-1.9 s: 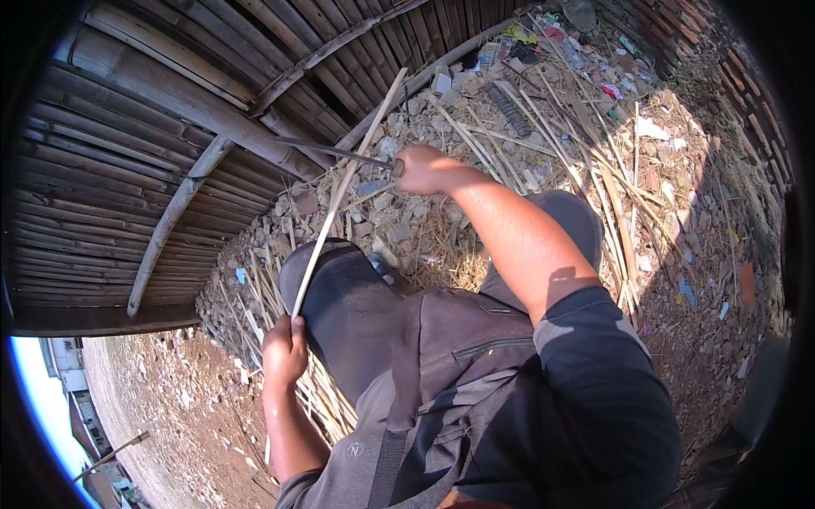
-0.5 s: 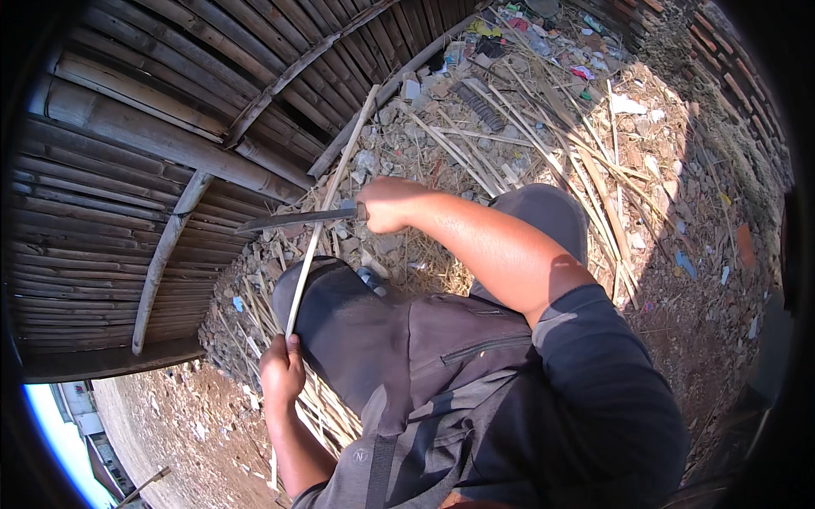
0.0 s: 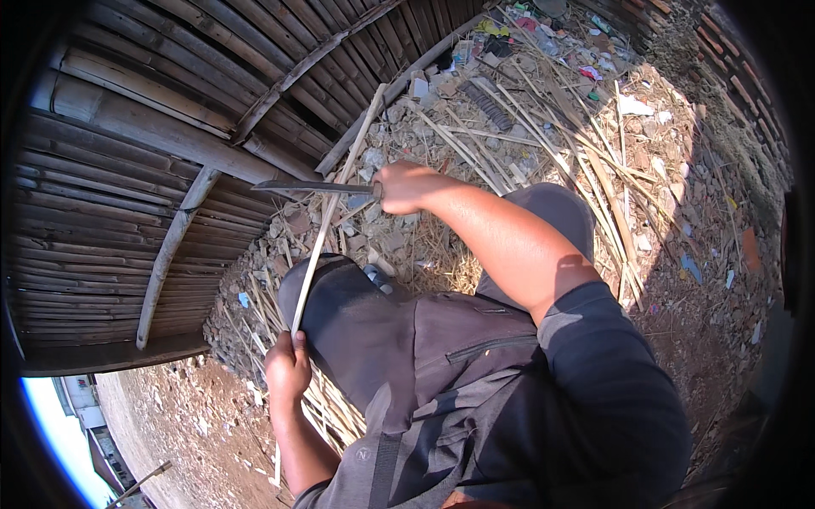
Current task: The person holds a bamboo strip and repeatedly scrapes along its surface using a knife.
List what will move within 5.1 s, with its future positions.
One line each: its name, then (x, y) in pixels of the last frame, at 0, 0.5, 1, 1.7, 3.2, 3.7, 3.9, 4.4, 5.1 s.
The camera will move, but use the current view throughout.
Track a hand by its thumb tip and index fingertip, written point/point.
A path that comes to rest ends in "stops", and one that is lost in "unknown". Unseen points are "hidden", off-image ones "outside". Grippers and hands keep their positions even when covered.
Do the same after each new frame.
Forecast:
long pale bamboo strip: (320, 242) (323, 244) (325, 241) (304, 235) (339, 238) (349, 244) (344, 249) (327, 242) (330, 237)
long steel knife: (331, 188) (346, 162) (385, 120) (340, 128) (335, 91) (362, 131) (330, 221) (320, 251) (346, 209)
left hand: (299, 332)/(294, 347) (300, 331)/(295, 347) (303, 331)/(296, 347) (301, 329)/(302, 342) (313, 366)/(308, 383) (315, 343)/(308, 363) (313, 347)/(308, 366) (312, 345)/(311, 362) (310, 337)/(307, 354)
right hand: (396, 202)/(387, 196) (404, 188)/(398, 177) (412, 167)/(416, 163) (356, 194)/(362, 190) (376, 146)/(389, 127) (411, 173)/(408, 161) (398, 215)/(393, 204) (390, 231)/(387, 222) (401, 227)/(400, 213)

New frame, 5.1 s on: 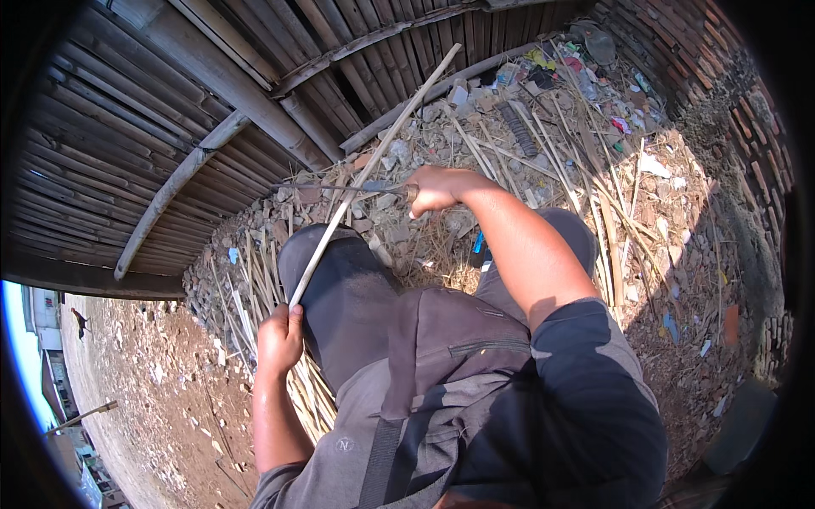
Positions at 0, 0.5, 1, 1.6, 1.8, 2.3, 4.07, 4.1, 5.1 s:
long pale bamboo strip: (340, 213) (339, 212) (342, 217) (322, 209) (331, 211) (332, 210) (334, 204) (333, 204) (340, 204)
long steel knife: (363, 190) (363, 180) (412, 114) (367, 141) (329, 221) (331, 219) (371, 141) (358, 156) (363, 148)
right hand: (413, 219)/(414, 206) (418, 202)/(414, 196) (438, 164)/(440, 158) (417, 183)/(414, 167) (403, 211)/(398, 201) (405, 209)/(400, 202) (420, 183)/(415, 175) (414, 192)/(408, 184) (414, 184)/(412, 175)

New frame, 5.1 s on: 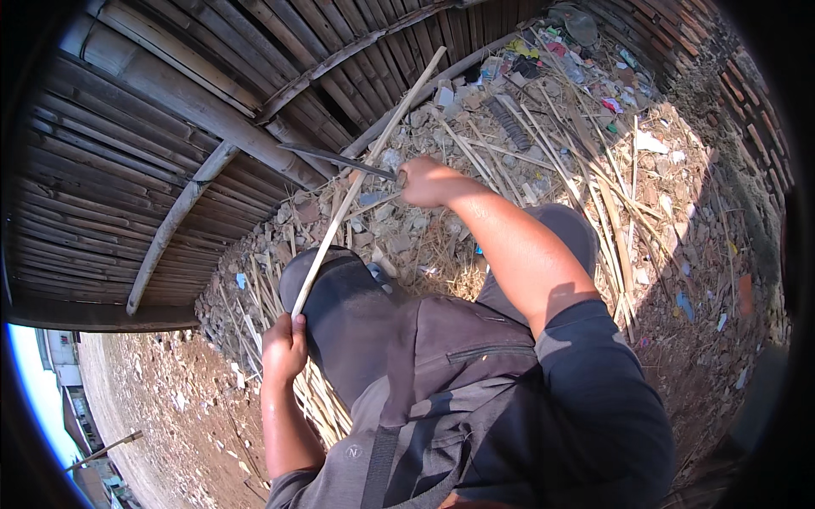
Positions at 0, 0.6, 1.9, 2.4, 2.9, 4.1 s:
long pale bamboo strip: (336, 221) (330, 213) (327, 218) (316, 212) (321, 217) (334, 224)
long steel knife: (353, 163) (330, 176) (320, 232) (313, 229) (333, 177) (348, 172)
right hand: (408, 194)/(406, 184) (398, 202)/(390, 195) (394, 228)/(390, 221) (389, 228)/(379, 222) (398, 204)/(389, 195) (408, 202)/(404, 196)

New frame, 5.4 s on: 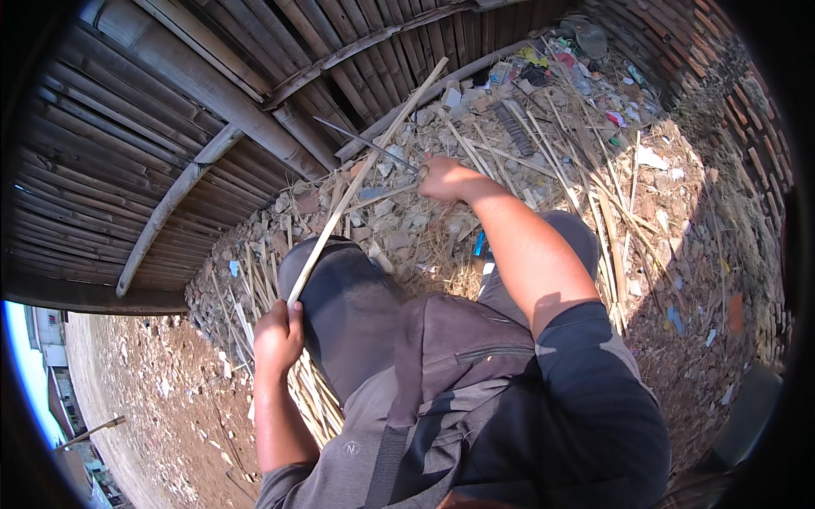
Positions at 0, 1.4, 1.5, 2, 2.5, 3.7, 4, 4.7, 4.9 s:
long steel knife: (378, 149) (351, 179) (366, 168) (363, 167) (356, 164) stops
right hand: (426, 187)/(427, 181) (412, 203)/(408, 194) (416, 199)/(412, 187) (411, 199)/(414, 187) (403, 201)/(404, 190) (403, 202)/(404, 196) stops

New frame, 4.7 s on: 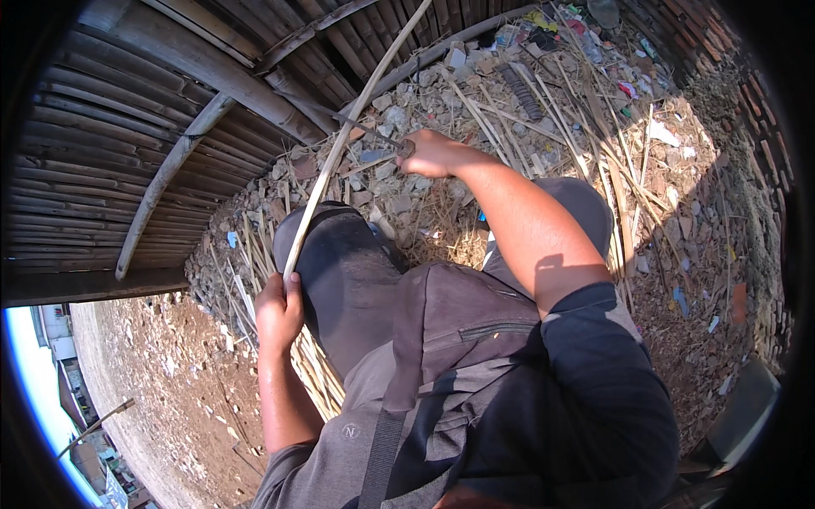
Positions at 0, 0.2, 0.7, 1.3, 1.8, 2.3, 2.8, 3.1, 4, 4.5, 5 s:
right hand: (405, 165)/(407, 160) (404, 165)/(407, 160) (403, 166)/(405, 158) (405, 165)/(406, 158) (399, 164)/(404, 157) (408, 165)/(406, 157) (403, 164)/(404, 154) (408, 163)/(406, 155) (403, 163)/(404, 158) (402, 164)/(401, 158) (410, 153)/(399, 125)

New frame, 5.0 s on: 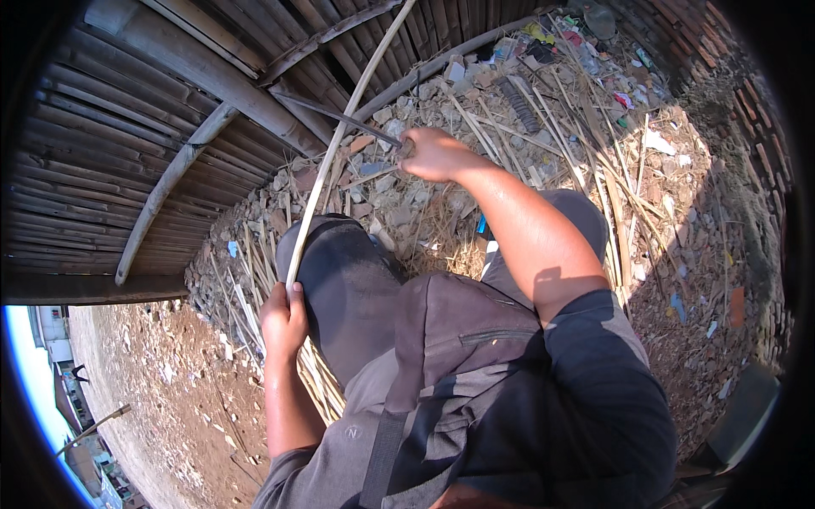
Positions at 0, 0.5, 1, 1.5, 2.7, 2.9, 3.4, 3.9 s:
long pale bamboo strip: (318, 185) (358, 164) (361, 163) (369, 195) (356, 188) (359, 194) (359, 202) (362, 201)
long steel knife: (353, 122) (390, 89) (427, 66) (412, 88) (370, 153) (377, 148) (379, 164) (369, 186)
left hand: (294, 284)/(290, 301) (309, 275)/(292, 290) (309, 275)/(294, 290) (303, 344)/(296, 358) (298, 328)/(297, 346) (296, 325)/(293, 344) stops
right hand: (409, 167)/(398, 140) (440, 133)/(437, 115) (468, 121)/(466, 102) (459, 136)/(453, 112) (440, 171)/(432, 157) (433, 176)/(434, 162) (432, 174)/(440, 160) (440, 179)/(440, 159)

